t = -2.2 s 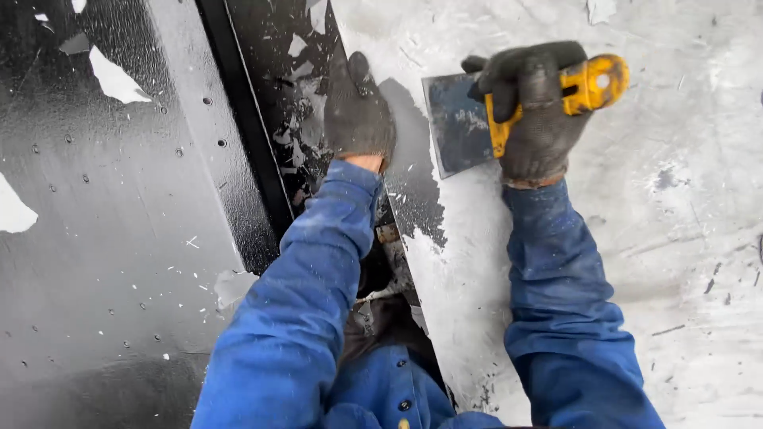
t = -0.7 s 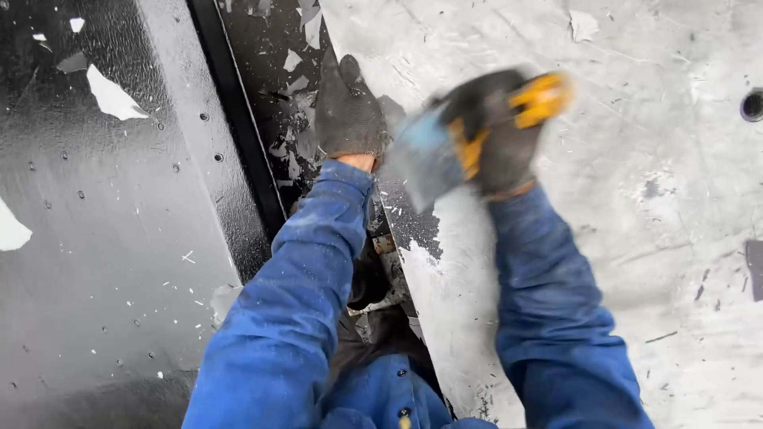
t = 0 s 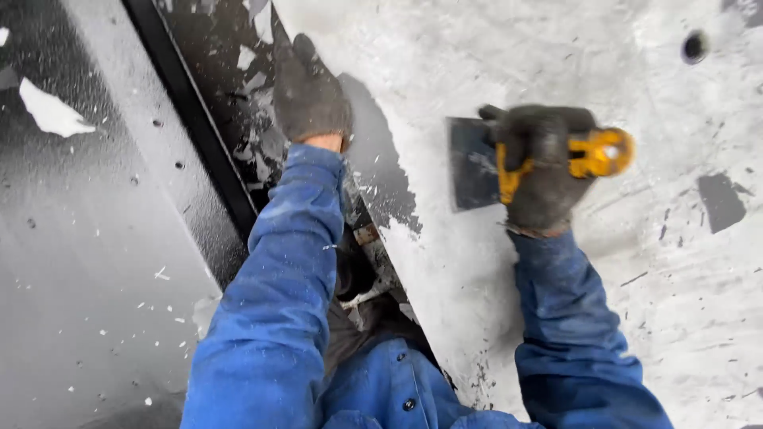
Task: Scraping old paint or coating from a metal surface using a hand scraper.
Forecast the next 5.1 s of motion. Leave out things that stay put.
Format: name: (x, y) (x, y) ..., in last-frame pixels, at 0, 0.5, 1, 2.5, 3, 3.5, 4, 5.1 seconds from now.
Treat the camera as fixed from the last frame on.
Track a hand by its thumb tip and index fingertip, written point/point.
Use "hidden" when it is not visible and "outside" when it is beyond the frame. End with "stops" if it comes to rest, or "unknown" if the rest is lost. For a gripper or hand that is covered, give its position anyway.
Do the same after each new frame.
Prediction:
yellow-handled metal scraper: (515, 161) (495, 224) (423, 340) (440, 294) (436, 293) (436, 291) (437, 270) (451, 275)
left hand: (308, 33)/(280, 19) (321, 61)/(322, 67) (339, 249)/(304, 207) (391, 250)/(387, 234) (395, 262)/(386, 227) (379, 272)/(385, 238) (376, 212)/(381, 188) (376, 202)/(366, 176)
right hand: (526, 135)/(503, 136) (532, 203)/(532, 191) (409, 315)/(402, 287) (402, 261)/(396, 236) (407, 259)/(403, 237) (406, 266)/(397, 245) (396, 245)/(393, 217) (406, 258)/(403, 230)

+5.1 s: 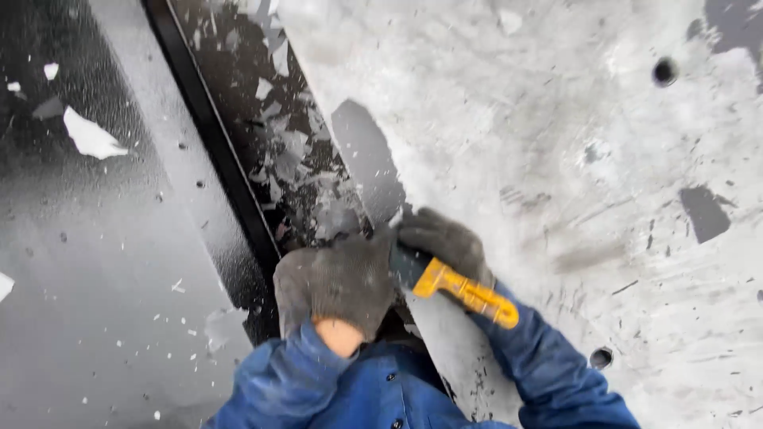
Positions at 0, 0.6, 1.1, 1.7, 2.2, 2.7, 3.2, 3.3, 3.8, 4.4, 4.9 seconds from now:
yellow-handled metal scraper: (439, 276) (427, 272) (421, 262) (418, 248) (388, 150) (406, 111) (439, 171) (452, 222) (418, 129) (478, 257) (464, 185)
left hand: (372, 211)/(365, 189) (369, 259)/(385, 230) (367, 260)/(385, 226) (376, 233)/(370, 209) (337, 117)/(335, 126) (372, 52)/(370, 40) (412, 99)/(402, 124) (429, 151)/(418, 173) (367, 59)/(367, 72) (430, 187)/(420, 213) (423, 120)/(423, 142)
right hand: (397, 261)/(395, 235) (420, 272)/(414, 246) (415, 262)/(407, 235) (397, 230)/(378, 217) (356, 151)/(351, 121) (372, 125)/(377, 109) (406, 175)/(413, 167) (416, 220)/(416, 200) (383, 137)/(384, 123) (436, 241)/(441, 221) (419, 190)/(424, 165)

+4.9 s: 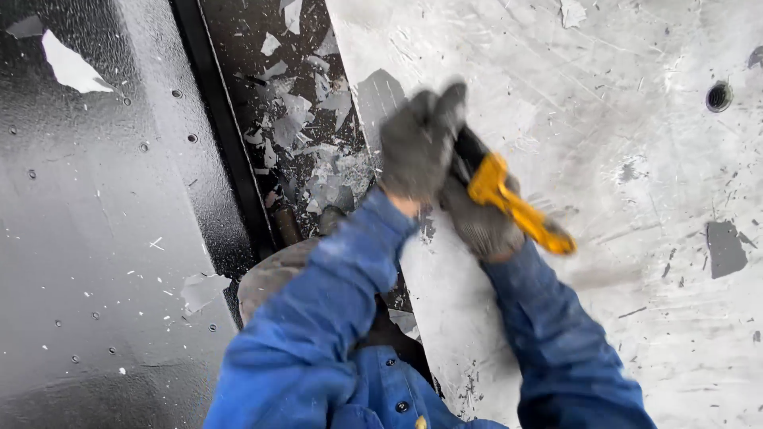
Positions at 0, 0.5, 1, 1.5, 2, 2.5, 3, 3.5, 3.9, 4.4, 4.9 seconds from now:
yellow-handled metal scraper: (494, 187) (464, 102) (470, 72) (499, 115) (497, 135) (508, 145) (515, 173) (516, 248) (503, 235) (468, 202) (471, 203)
left hand: (462, 108)/(457, 132) (425, 17)/(418, 31) outside/(423, 7) (457, 30)/(450, 65) (460, 46)/(454, 80) (467, 52)/(458, 84) (485, 86)/(471, 118) (503, 158)/(480, 190) (489, 140)/(473, 171) (446, 138)/(440, 160) (434, 128)/(430, 132)
right hand: (442, 185)/(451, 158) (418, 109)/(415, 94) (426, 92)/(423, 85) (444, 123)/(448, 102) (479, 142)/(444, 125) (448, 148)/(454, 131) (468, 169)/(467, 144) (458, 237)/(473, 208) (448, 221)/(457, 209) (414, 167)/(422, 154) (414, 167)/(425, 149)

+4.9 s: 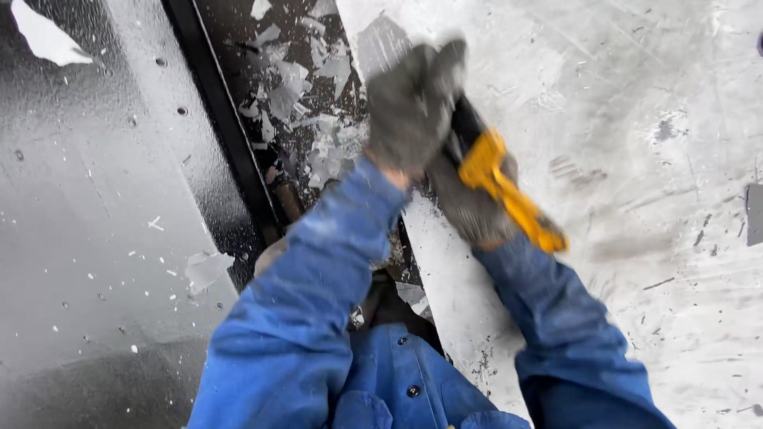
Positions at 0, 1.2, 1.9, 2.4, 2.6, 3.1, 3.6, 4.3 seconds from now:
yellow-handled metal scraper: (488, 168) (495, 239) (504, 270) (475, 200) (491, 266) (489, 302) (466, 320) (465, 299)
left hand: (448, 80)/(441, 89) (479, 144)/(457, 171) (489, 189)/(471, 217) (461, 99)/(443, 129) (486, 176)/(461, 207) (478, 218)/(455, 249) (412, 310)/(429, 278) (424, 244)/(430, 230)
right hand: (424, 130)/(435, 109) (416, 134)/(431, 121) (444, 247)/(454, 213) (426, 176)/(441, 147) (437, 243)/(459, 203) (431, 230)/(442, 198) (457, 287)/(444, 264) (463, 266)/(458, 253)

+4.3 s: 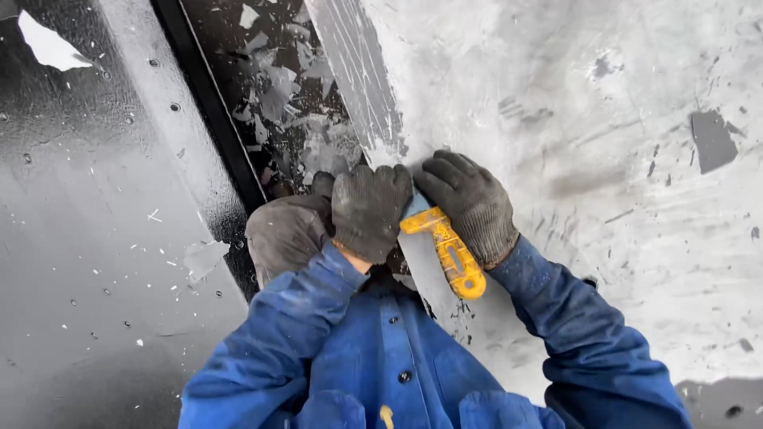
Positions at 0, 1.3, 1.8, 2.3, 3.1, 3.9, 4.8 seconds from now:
yellow-handled metal scraper: (432, 224) (472, 134) (482, 111) (428, 83) (451, 76) (362, 120) (401, 12)
left hand: (394, 182)/(397, 167) (404, 210)/(382, 189) (412, 215)/(385, 187) (403, 216)/(375, 179) (399, 214)/(378, 192) (415, 206)/(381, 177) (390, 199)/(365, 162)
right hand: (423, 185)/(418, 175) (449, 122)/(473, 117) (434, 112)/(449, 122) (414, 100)/(427, 90) (415, 83)/(426, 76) (370, 110)/(348, 78) (382, 21)/(390, 6)

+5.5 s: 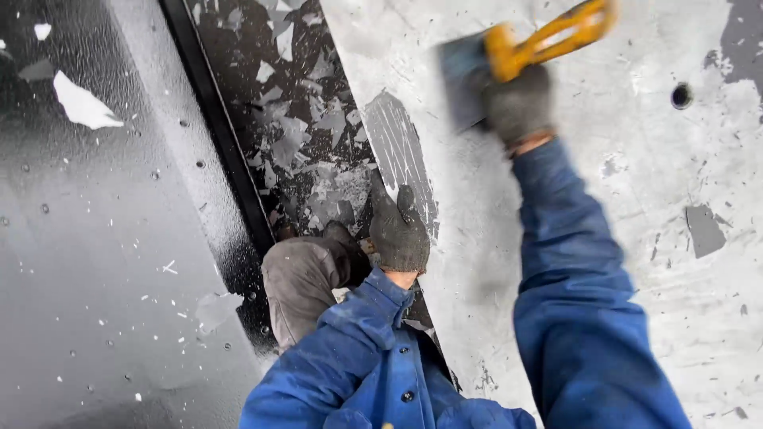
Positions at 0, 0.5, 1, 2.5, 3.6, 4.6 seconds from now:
yellow-handled metal scraper: (510, 56) (493, 44) (516, 84) (448, 130) (416, 99) (454, 139)
left hand: (405, 193)/(375, 172) (405, 187)/(379, 171) (409, 202)/(381, 184) (402, 179)/(375, 166) (392, 200)/(382, 179) (398, 176)/(378, 162)
right hand: (455, 90)/(461, 84) (423, 97)/(432, 81) (489, 101)/(501, 87) (425, 149)/(437, 133) (399, 113)/(408, 115) (431, 155)/(447, 141)

